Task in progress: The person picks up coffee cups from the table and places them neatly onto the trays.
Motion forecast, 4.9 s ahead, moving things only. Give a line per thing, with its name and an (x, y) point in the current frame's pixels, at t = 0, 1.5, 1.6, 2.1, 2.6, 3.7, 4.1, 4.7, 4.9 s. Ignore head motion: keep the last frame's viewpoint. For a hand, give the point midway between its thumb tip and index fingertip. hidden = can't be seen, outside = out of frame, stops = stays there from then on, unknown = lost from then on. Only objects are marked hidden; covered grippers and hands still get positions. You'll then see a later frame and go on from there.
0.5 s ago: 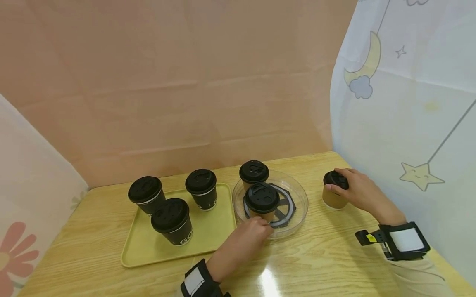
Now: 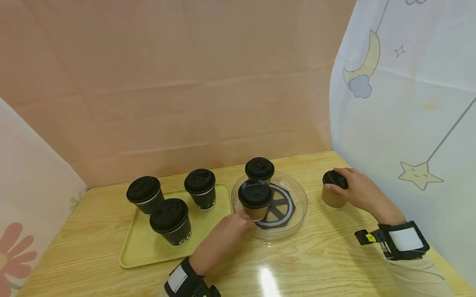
brown paper cup with black lid: (255, 200) (252, 196) (251, 195) (250, 188) (250, 188) (252, 183) stops
brown paper cup with black lid: (260, 173) (265, 173) (267, 174) (275, 175) (276, 175) (285, 180) stops
left hand: (256, 233) (269, 236) (266, 236) (249, 226) (271, 235) (258, 233) stops

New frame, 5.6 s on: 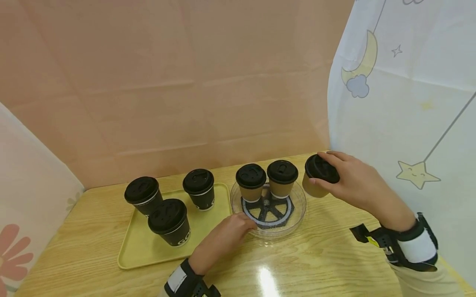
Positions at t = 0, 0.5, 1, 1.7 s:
brown paper cup with black lid: (318, 176) (292, 182) (274, 198) (270, 205)
right hand: (320, 168) (292, 177) (273, 191) (267, 200)

